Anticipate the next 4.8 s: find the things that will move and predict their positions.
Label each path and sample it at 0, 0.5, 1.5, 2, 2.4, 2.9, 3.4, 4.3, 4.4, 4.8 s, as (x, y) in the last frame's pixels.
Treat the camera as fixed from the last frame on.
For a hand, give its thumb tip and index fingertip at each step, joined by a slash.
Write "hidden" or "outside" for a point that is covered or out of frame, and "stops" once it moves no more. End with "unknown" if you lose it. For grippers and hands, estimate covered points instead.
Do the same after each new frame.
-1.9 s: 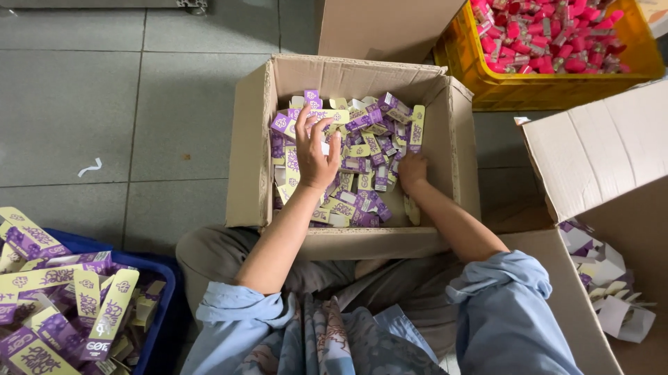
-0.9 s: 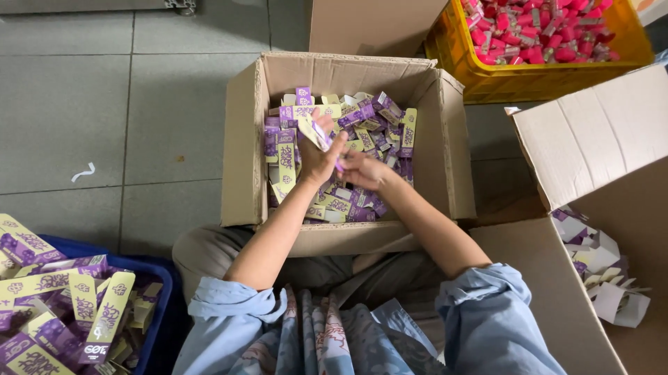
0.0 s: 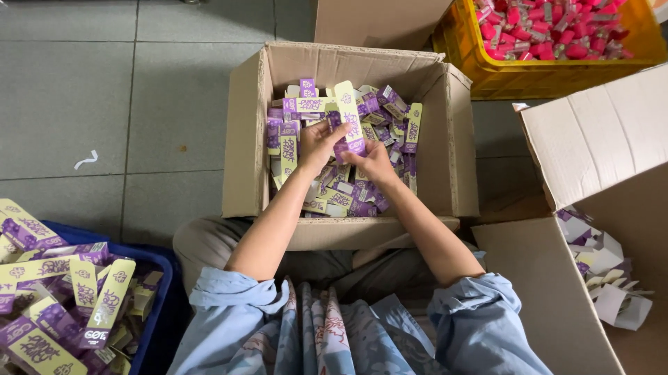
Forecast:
purple and yellow small carton: (347, 125) (342, 132) (340, 123) (357, 131) (358, 138) (340, 151) (356, 135) stops
left hand: (354, 122)/(348, 127) (352, 130)/(347, 147) (351, 134)/(339, 130) (368, 145)/(351, 124) (371, 150)/(353, 113) (330, 123)/(336, 119) (364, 146)/(353, 135) (358, 135)/(350, 104) (358, 136)/(352, 106) (358, 140)/(355, 118)
right hand: (338, 157)/(346, 154) (343, 148)/(348, 156) (343, 153)/(347, 134) (360, 141)/(372, 120) (368, 138)/(371, 119) (357, 160)/(333, 143) (351, 145)/(356, 138) (359, 139)/(366, 111) (360, 139)/(366, 112) (362, 139)/(361, 121)

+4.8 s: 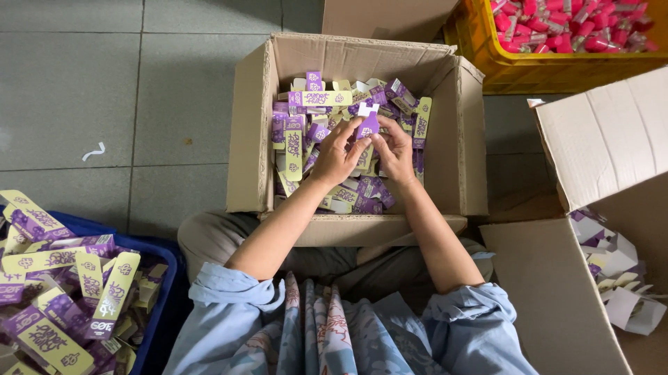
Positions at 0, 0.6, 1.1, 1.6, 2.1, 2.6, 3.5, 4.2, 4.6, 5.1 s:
purple and yellow small carton: (366, 129) (369, 137) (373, 137) (374, 138) (375, 144) (373, 152) (365, 142) (369, 136) (372, 136) (367, 136)
left hand: (369, 136)/(367, 113) (373, 143)/(370, 128) (379, 147)/(372, 120) (379, 145)/(366, 120) (381, 151)/(371, 123) (381, 156)/(372, 132) (374, 149)/(365, 126) (368, 146)/(371, 132) (374, 146)/(378, 138) (370, 141)/(367, 117)
right hand: (373, 135)/(372, 116) (376, 135)/(390, 105) (378, 140)/(378, 127) (374, 140)/(387, 128) (376, 143)/(383, 135) (377, 145)/(377, 145) (369, 145)/(374, 138) (378, 138)/(378, 136) (383, 138)/(383, 143) (371, 140)/(375, 126)

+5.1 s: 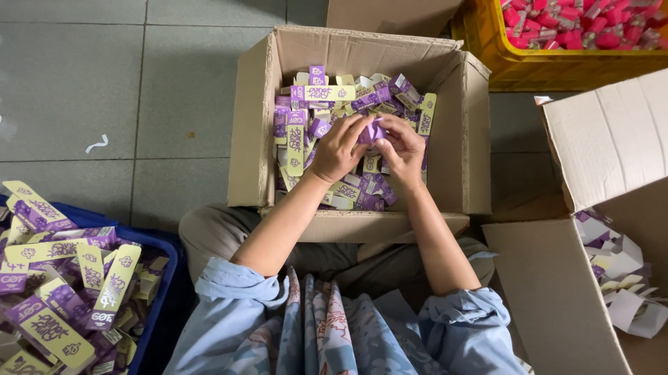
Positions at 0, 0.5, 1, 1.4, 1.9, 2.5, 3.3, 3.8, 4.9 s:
purple and yellow small carton: (371, 134) (371, 135) (372, 139) (370, 139) (376, 136) (364, 134) (366, 149) (367, 150) hidden
left hand: (374, 140)/(371, 115) (368, 135)/(371, 120) (369, 132)/(379, 125) (369, 134)/(378, 125) (369, 134)/(379, 124) (346, 104)/(347, 106) (360, 121)/(358, 131) (359, 125)/(356, 137) (326, 104)/(327, 84)
right hand: (375, 139)/(379, 124) (379, 137)/(376, 132) (378, 138)/(380, 137) (376, 137)/(381, 136) (381, 137)/(384, 119) (402, 126)/(393, 118) (367, 150)/(362, 143) (356, 141)/(361, 135) (409, 177)/(415, 169)

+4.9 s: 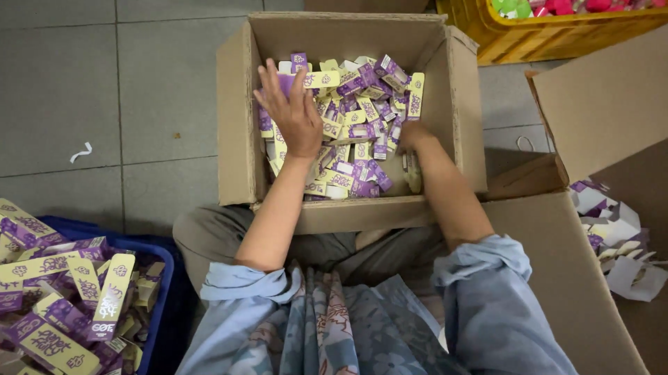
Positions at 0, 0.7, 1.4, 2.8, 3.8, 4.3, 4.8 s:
purple and yellow small carton: hidden hidden (414, 157) (361, 126) (350, 137) (351, 126) (361, 119)
left hand: (307, 88)/(306, 66) (328, 98)/(328, 91) (332, 100)/(332, 93) (351, 112)/(342, 114) (351, 132)/(358, 133) (359, 130)/(351, 129) (358, 136)/(349, 132)
right hand: (402, 156)/(408, 147) (401, 142)/(405, 136) (413, 118)/(420, 121) (386, 124)/(388, 118) (350, 126)/(354, 111) (361, 122)/(378, 89) (368, 119)/(386, 97)

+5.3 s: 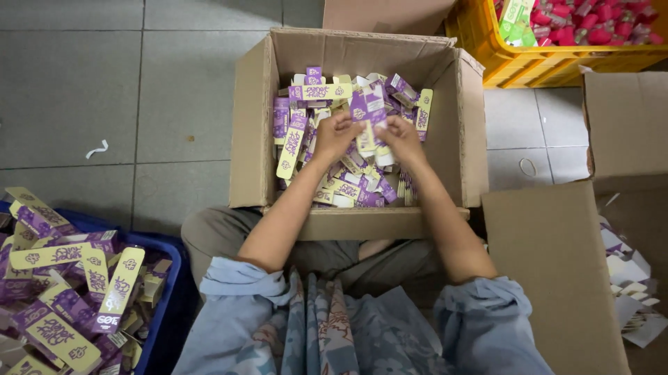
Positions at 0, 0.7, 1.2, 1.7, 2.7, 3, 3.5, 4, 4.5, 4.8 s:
purple and yellow small carton: (372, 123) (373, 126) (378, 138) (382, 142) stops
left hand: (364, 123)/(356, 113) (373, 134)/(366, 99) (380, 148)/(373, 110) (384, 150)/(383, 115) (382, 147)/(386, 120) (381, 146)/(384, 118) (378, 148)/(383, 125) (378, 151)/(387, 137) (378, 153)/(378, 123) (377, 152)/(381, 123)
right hand: (376, 130)/(379, 124) (377, 129)/(387, 100) (376, 136)/(386, 125) (385, 133)/(390, 130) (389, 136)/(399, 126) (391, 134)/(393, 128) (386, 136)/(390, 129) (388, 144)/(387, 142) (383, 151)/(395, 135) (384, 150)/(391, 132)

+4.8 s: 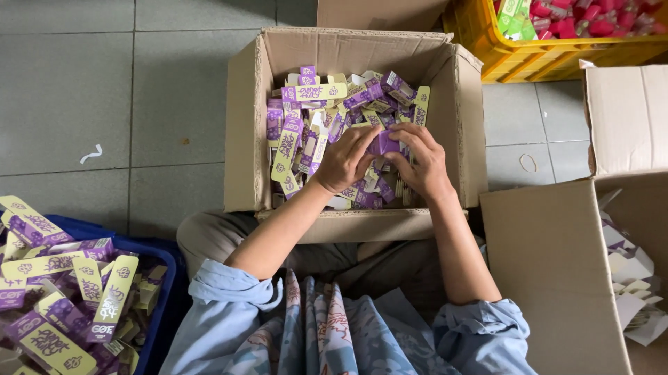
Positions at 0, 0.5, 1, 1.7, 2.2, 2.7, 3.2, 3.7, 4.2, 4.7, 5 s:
purple and yellow small carton: (384, 145) (384, 149) (386, 145) (355, 79) stops
purple and yellow small carton: hidden hidden hidden hidden hidden (403, 142) (371, 130) (360, 146) (367, 142) (379, 144) (382, 144)
left hand: (378, 155)/(381, 126) (376, 152)/(386, 133) (376, 145)/(388, 131) (374, 142)/(361, 111) (374, 141)/(370, 117) (371, 136)/(372, 117) (377, 132)/(370, 135) (386, 145)/(378, 155) (380, 148)/(356, 155) (379, 144)/(362, 159) (380, 149)/(366, 160)
right hand: (384, 153)/(391, 135) (394, 149)/(396, 145) (391, 144)/(407, 124) (397, 125)/(402, 114) (409, 159)/(406, 157) (430, 139)/(424, 136) (383, 131)/(382, 131) (376, 136)/(371, 120) (382, 146)/(382, 139) (383, 133)/(388, 129) (380, 134)/(388, 135)

